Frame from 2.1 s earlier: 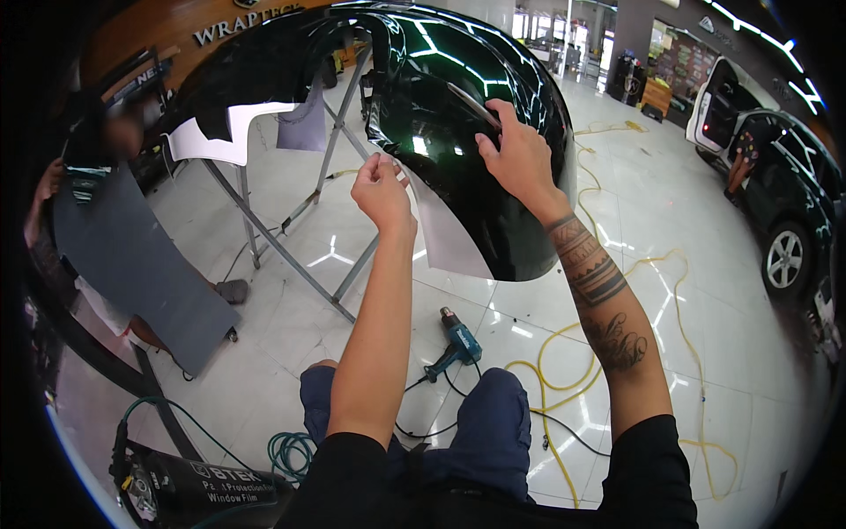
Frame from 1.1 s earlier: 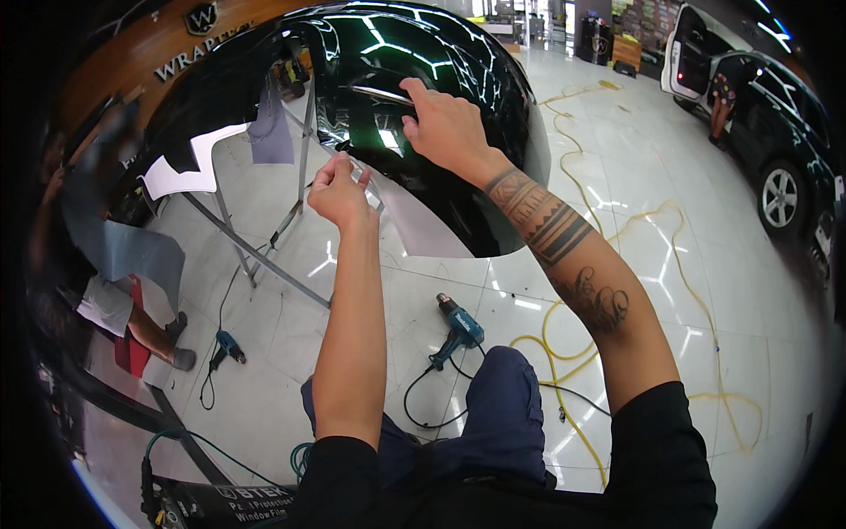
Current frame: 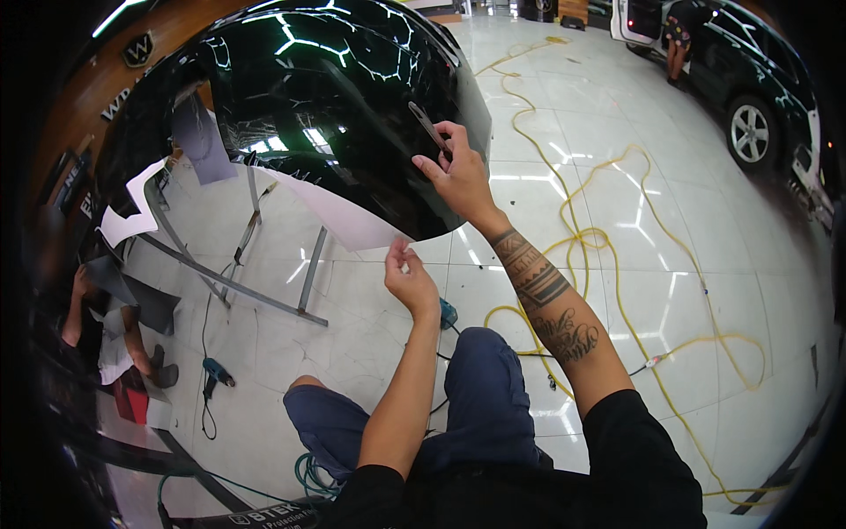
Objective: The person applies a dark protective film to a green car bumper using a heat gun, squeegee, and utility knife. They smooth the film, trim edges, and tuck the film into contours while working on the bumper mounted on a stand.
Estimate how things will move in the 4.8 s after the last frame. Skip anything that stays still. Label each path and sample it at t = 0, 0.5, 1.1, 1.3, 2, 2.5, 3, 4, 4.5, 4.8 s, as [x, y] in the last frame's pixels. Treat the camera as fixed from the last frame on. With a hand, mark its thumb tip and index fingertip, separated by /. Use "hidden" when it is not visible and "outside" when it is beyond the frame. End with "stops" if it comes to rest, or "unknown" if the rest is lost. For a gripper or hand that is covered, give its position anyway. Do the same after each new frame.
silver utility knife: [430, 128] [430, 123] [448, 113] [440, 111] [412, 116] [389, 122] [379, 117] [354, 127] stops
dark green wrap film: [357, 159] [353, 158] [330, 141] [331, 139] [347, 161] stops
left hand: [406, 250]/[398, 239] [345, 204]/[341, 197] [342, 173]/[345, 180] [340, 173]/[341, 179] [323, 184]/[325, 185] [322, 185]/[319, 188] [329, 179]/[329, 185] [330, 185]/[328, 193] [331, 185]/[314, 186] [336, 191]/[334, 199]
right hand: [417, 159]/[438, 129] [421, 159]/[442, 127] [435, 146]/[448, 119] [427, 143]/[440, 117] [408, 154]/[424, 126] [389, 159]/[407, 129] [382, 155]/[398, 124] [377, 161]/[387, 131] stops

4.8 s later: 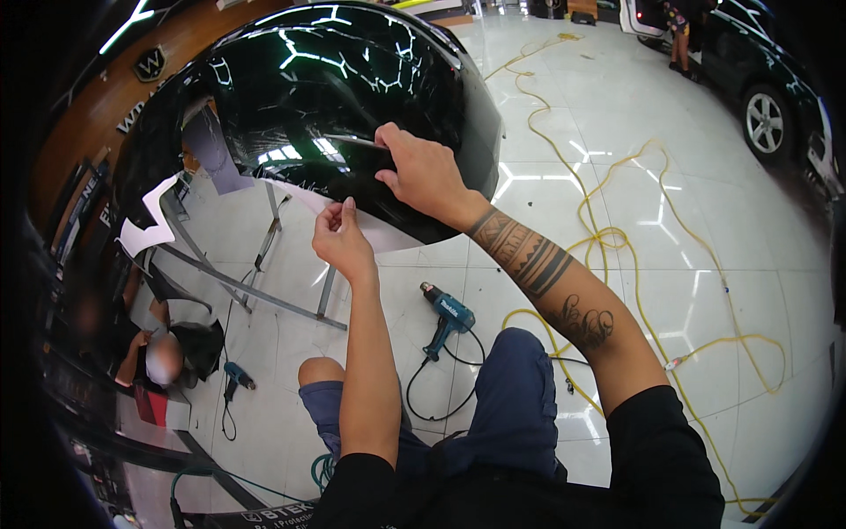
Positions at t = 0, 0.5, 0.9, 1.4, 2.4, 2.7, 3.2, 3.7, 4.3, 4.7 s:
silver utility knife: [354, 140] [354, 150] [361, 159] [357, 159] [359, 156] [358, 156] [357, 161] [352, 168] stops
left hand: [344, 199]/[343, 207] [372, 191]/[370, 200] [352, 203]/[347, 209] [347, 199]/[348, 208] [350, 200]/[350, 202] [354, 206]/[348, 208] [355, 201]/[355, 211] [350, 211]/[351, 210] [358, 201]/[357, 209] [353, 203]/[350, 211]
right hand: [382, 174]/[386, 142] [380, 177]/[383, 145] [387, 185]/[387, 154] [378, 186]/[382, 154] [379, 181]/[382, 154] [381, 181]/[384, 152] [380, 185]/[382, 157] stops

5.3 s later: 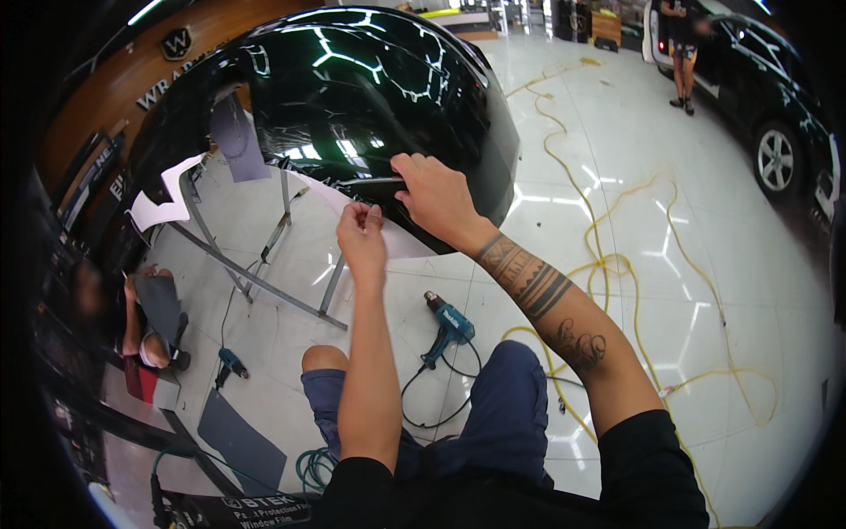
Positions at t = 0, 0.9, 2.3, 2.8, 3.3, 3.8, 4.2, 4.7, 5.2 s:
silver utility knife: [374, 181] [394, 185] hidden hidden hidden hidden hidden hidden hidden
red squeegee: hidden hidden hidden hidden [360, 447] [497, 371] [491, 265] [473, 227] [431, 200]
left hand: [375, 207]/[371, 210] [392, 208]/[386, 215] [382, 519]/[380, 516] [384, 494]/[382, 500] [337, 445]/[331, 444] [399, 230]/[397, 227] [399, 230]/[399, 235] [399, 229]/[393, 228] [406, 231]/[400, 231]
right hand: [402, 195]/[400, 170] [414, 188]/[410, 168] [468, 451]/[464, 442] [562, 436]/[536, 360] [392, 441]/[383, 412] [488, 371]/[491, 369] [482, 268]/[486, 269] [460, 232]/[467, 221] [425, 206]/[427, 191]

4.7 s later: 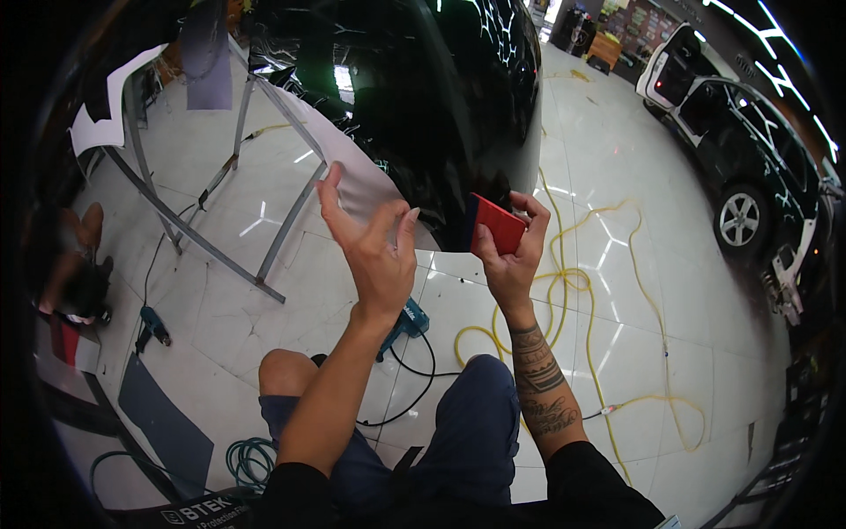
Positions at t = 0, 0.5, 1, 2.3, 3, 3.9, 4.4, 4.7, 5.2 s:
red squeegee: [496, 226] [466, 183] [440, 168] [473, 183] [482, 165] [450, 199] [425, 208] [384, 204] [444, 194]
left hand: [411, 209]/[404, 207] [414, 213]/[407, 212] [418, 217]/[407, 217] [417, 216]/[406, 216] [363, 195]/[353, 188] [364, 193]/[355, 188] [366, 193]/[358, 187] [364, 196]/[362, 189] [358, 199]/[358, 187]
right hand: [479, 229]/[490, 217] [456, 189]/[465, 171] [451, 184]/[463, 174] [471, 200]/[478, 189] [472, 185]/[483, 176] [436, 218]/[448, 211] [423, 213]/[437, 206] [392, 210]/[407, 205] [442, 210]/[454, 200]

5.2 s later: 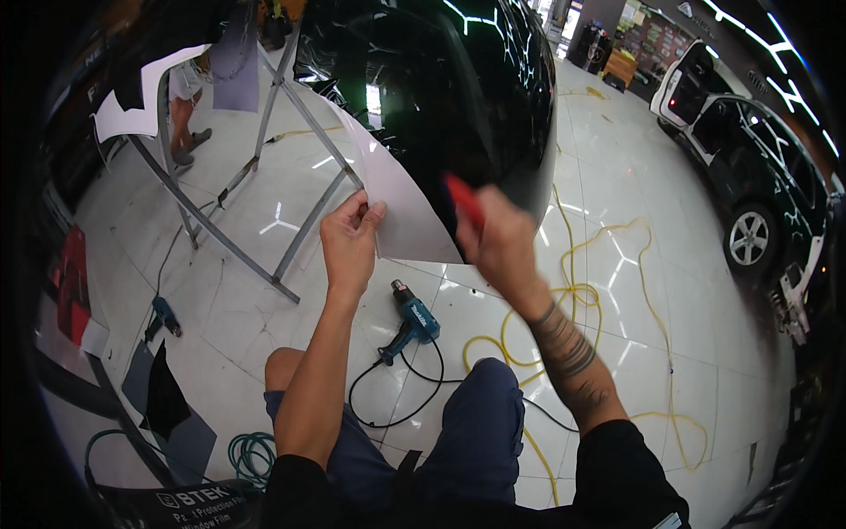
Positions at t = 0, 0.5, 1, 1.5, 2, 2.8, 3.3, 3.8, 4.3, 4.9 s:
red squeegee: [464, 202] [479, 236] [478, 174] [469, 100] [459, 96] [436, 100] [448, 110] [426, 106] [427, 102] [434, 110]
dark green wrap film: [420, 139] [421, 137] [405, 134] [410, 123] [398, 128] [391, 135] [400, 138] [375, 138] [387, 131] [405, 127]
left hand: [384, 203]/[384, 192] [382, 201]/[380, 190] [355, 169]/[344, 159] [382, 148]/[380, 146] [376, 141]/[378, 148] [376, 131]/[376, 133] [364, 127]/[361, 135] [358, 112]/[358, 116] [364, 116]/[370, 124] [371, 111]/[377, 127]
right hand: [462, 217]/[473, 209] [482, 250]/[491, 248] [469, 171]/[484, 170] [463, 82]/[465, 79] [454, 78]/[453, 75] [428, 90]/[449, 88] [434, 98]/[450, 94] [418, 97]/[434, 88] [420, 95]/[440, 89] [433, 100]/[445, 91]

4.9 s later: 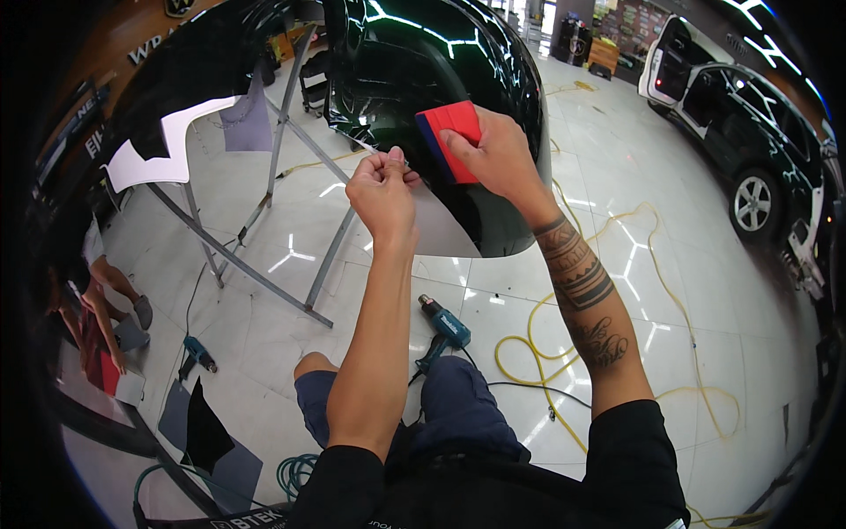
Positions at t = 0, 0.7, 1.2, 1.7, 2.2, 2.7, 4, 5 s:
red squeegee: [449, 140] [368, 322] [298, 454] [297, 436] [301, 473] [306, 438] [330, 353] hidden
teal heat gun: [447, 325] [447, 325] [449, 322] [456, 318] [450, 310] [701, 280] [377, 381] [369, 357]
dark green wrap film: [416, 152] [444, 150] stops
left hand: [395, 146]/[401, 159] [386, 334]/[355, 289] [261, 433]/[304, 418] [265, 422]/[307, 411] [271, 454]/[308, 440] [294, 399]/[322, 405] [333, 326]/[348, 329] unknown
right hand: [448, 132]/[456, 122] [391, 344]/[383, 317] [442, 335]/[455, 332] [448, 345]/[454, 346] [437, 331]/[441, 330] [661, 294]/[677, 290] [408, 436]/[411, 387] [399, 415]/[400, 365]

